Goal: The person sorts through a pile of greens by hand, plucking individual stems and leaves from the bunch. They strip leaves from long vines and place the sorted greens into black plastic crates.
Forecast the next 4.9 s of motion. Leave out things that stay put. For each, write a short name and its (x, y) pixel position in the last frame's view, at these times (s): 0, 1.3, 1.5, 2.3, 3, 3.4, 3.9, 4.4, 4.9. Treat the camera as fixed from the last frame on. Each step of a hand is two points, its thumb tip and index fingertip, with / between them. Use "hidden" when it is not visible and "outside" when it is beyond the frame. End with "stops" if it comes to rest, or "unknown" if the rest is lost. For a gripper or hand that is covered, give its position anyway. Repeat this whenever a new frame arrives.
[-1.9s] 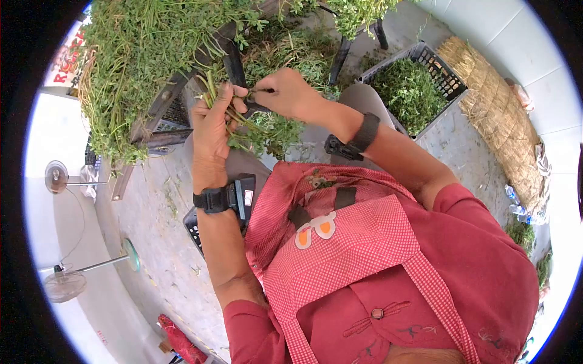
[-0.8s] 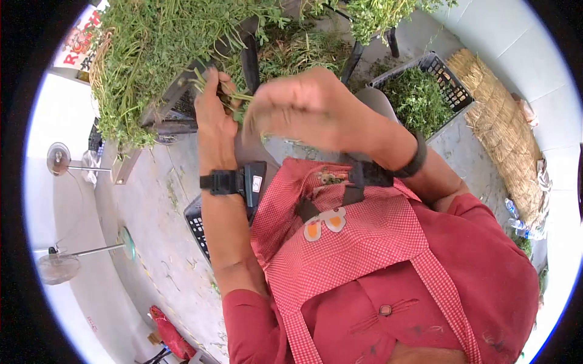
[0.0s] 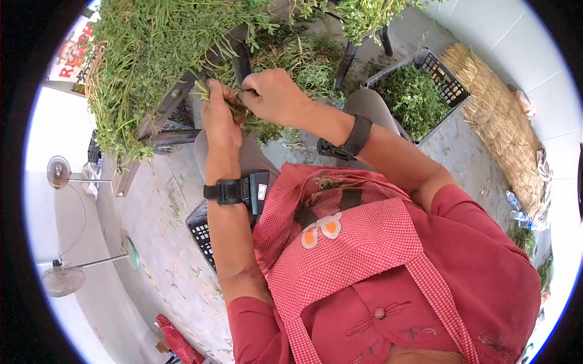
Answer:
bunch of green stems: (235, 103) (232, 107) (237, 104) (254, 110) (245, 102) (243, 104) (236, 80) (241, 53) (223, 59)
left hand: (209, 79)/(224, 92) (196, 92)/(210, 97) (196, 91)/(211, 99) (187, 93)/(201, 107) (186, 97)/(200, 106) (191, 91)/(206, 98) (171, 70)/(185, 80) (191, 50)/(201, 49) (178, 59)/(181, 61)
right hand: (245, 96)/(247, 92) (256, 119)/(260, 110) (258, 116)/(256, 107) (253, 186)/(255, 179) (245, 131)/(242, 127) (260, 123)/(257, 131) (252, 94)/(245, 90) (236, 55)/(229, 57) (220, 56)/(218, 54)

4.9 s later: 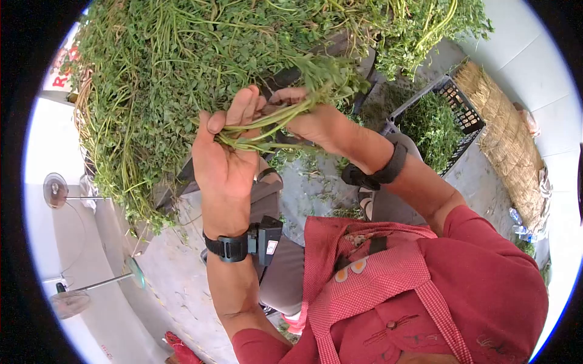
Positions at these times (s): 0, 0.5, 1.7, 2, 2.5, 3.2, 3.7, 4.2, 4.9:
bunch of green stems: (271, 123) (247, 129) (262, 138) (274, 151) (282, 160) (277, 156) (299, 181) (308, 188) (316, 182)
left hand: (202, 114)/(214, 127) (181, 124)/(193, 132) (184, 127)/(187, 152) (193, 124)/(198, 150) (196, 123)/(204, 145) (212, 123)/(221, 144) (212, 124)/(219, 150) (212, 122)/(225, 161) (226, 117)/(245, 157)
right hand: (269, 121)/(263, 114) (265, 147)/(254, 133) (309, 156)/(296, 147) (296, 171)/(280, 158) (355, 92)/(350, 104) (321, 134)/(325, 127) (376, 76)/(372, 69) (341, 161)/(328, 155) (322, 164)/(314, 159)

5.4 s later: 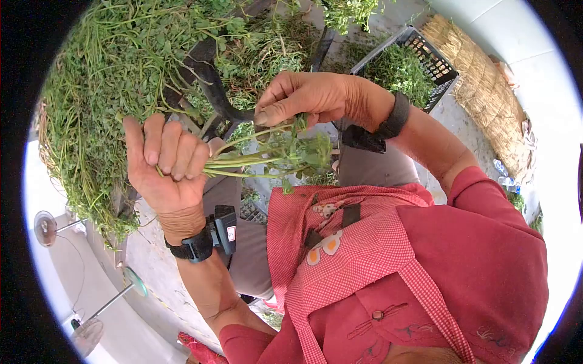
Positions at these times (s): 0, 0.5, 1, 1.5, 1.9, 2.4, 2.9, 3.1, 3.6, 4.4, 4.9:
bunch of green stems: (237, 161) (234, 161) (227, 160) (233, 148) (231, 150) (234, 146) (232, 145) (232, 144) (229, 145) (209, 140) (205, 138)
left hand: (129, 117)/(150, 158) (129, 118)/(152, 161) (113, 128)/(139, 170) (125, 116)/(144, 159) (125, 118)/(148, 158) (144, 112)/(164, 155) (129, 118)/(157, 163) (131, 117)/(158, 160) (131, 115)/(156, 156) (130, 128)/(146, 157) (131, 127)/(146, 156)
right hand: (258, 123)/(263, 134) (253, 147)/(249, 142) (281, 100)/(274, 103) (351, 46)/(342, 30) (268, 134)/(263, 139) (253, 137)/(254, 139) (252, 119)/(258, 138) (259, 135)/(259, 149) (270, 124)/(267, 131) (303, 33)/(287, 47) (261, 132)/(251, 123)

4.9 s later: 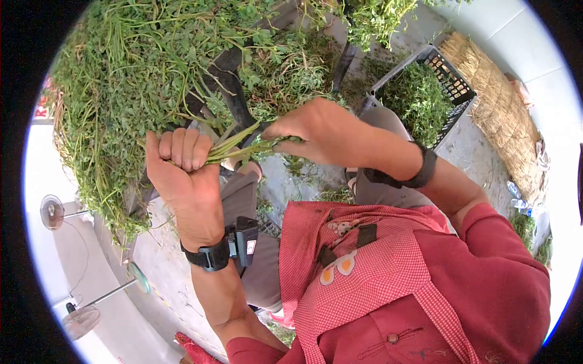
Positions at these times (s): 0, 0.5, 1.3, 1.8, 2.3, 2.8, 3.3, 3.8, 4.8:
bunch of green stems: (226, 148) (223, 148) (219, 138) (214, 138) (220, 148) (228, 153) (223, 152) (217, 154) (232, 154)
left hand: (151, 130)/(165, 160) (147, 134)/(163, 162) (152, 131)/(166, 148) (154, 140)/(169, 151) (152, 134)/(163, 152) (156, 127)/(168, 154) (152, 126)/(159, 156) (146, 128)/(157, 161) (165, 121)/(176, 150)
right hand: (283, 147)/(274, 137) (279, 143)/(273, 138) (400, 67)/(407, 49) (261, 124)/(243, 130) (300, 180)/(299, 197) (299, 111)/(276, 149) (300, 158)/(310, 184) (306, 177)/(318, 199) (281, 175)/(294, 186)

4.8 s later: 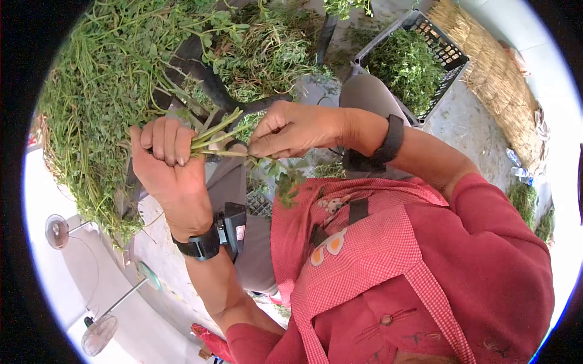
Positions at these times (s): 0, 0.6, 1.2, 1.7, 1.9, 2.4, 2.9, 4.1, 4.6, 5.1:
bunch of green stems: (202, 142) (206, 146) (200, 146) (199, 141) (209, 143) (200, 137) (202, 132) (212, 134) (218, 131) (164, 150)
left hand: (134, 122)/(147, 149) (126, 121)/(140, 150) (124, 124)/(138, 154) (122, 126)/(139, 156) (133, 117)/(159, 139) (180, 96)/(205, 92) (174, 103)/(191, 101) (186, 103)/(203, 112) (193, 106)/(213, 102) (171, 126)/(181, 154)
right hand: (253, 157)/(269, 166) (247, 119)/(248, 149) (263, 118)/(258, 140) (269, 140)/(268, 154) (267, 132)/(271, 139) (397, 15)/(410, 4) (224, 116)/(221, 102) (265, 45)/(262, 36) (222, 122)/(223, 109) outside

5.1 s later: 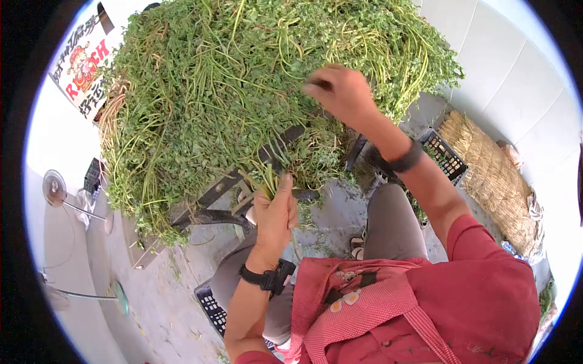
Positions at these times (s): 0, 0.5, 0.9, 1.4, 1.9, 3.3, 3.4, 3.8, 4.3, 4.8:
bunch of green stems: (272, 188) (234, 198) (220, 175) (276, 159) (201, 184) (244, 195) (248, 195) (238, 193) (231, 195) (232, 193)
single long leafy stem: hidden (243, 90) (257, 101) (283, 133) (228, 159) (255, 182) (257, 180) (257, 179) (251, 174) (254, 174)
left hand: (285, 176)/(284, 195) (247, 176)/(252, 203) (236, 152)/(239, 146) (276, 157)/(276, 138) (192, 157)/(204, 156) (226, 161)/(239, 160) (230, 159)/(245, 159) (224, 160)/(240, 163) (208, 162)/(224, 166) (215, 162)/(231, 166)
right hand: (306, 88)/(317, 87) (269, 87)/(271, 85) (284, 93)/(278, 99) (291, 113)/(279, 115) (293, 229)/(280, 214) (280, 180)/(274, 188) (274, 194)/(276, 196) (285, 191)/(285, 197) (302, 175)/(295, 181) (288, 199)/(294, 208)

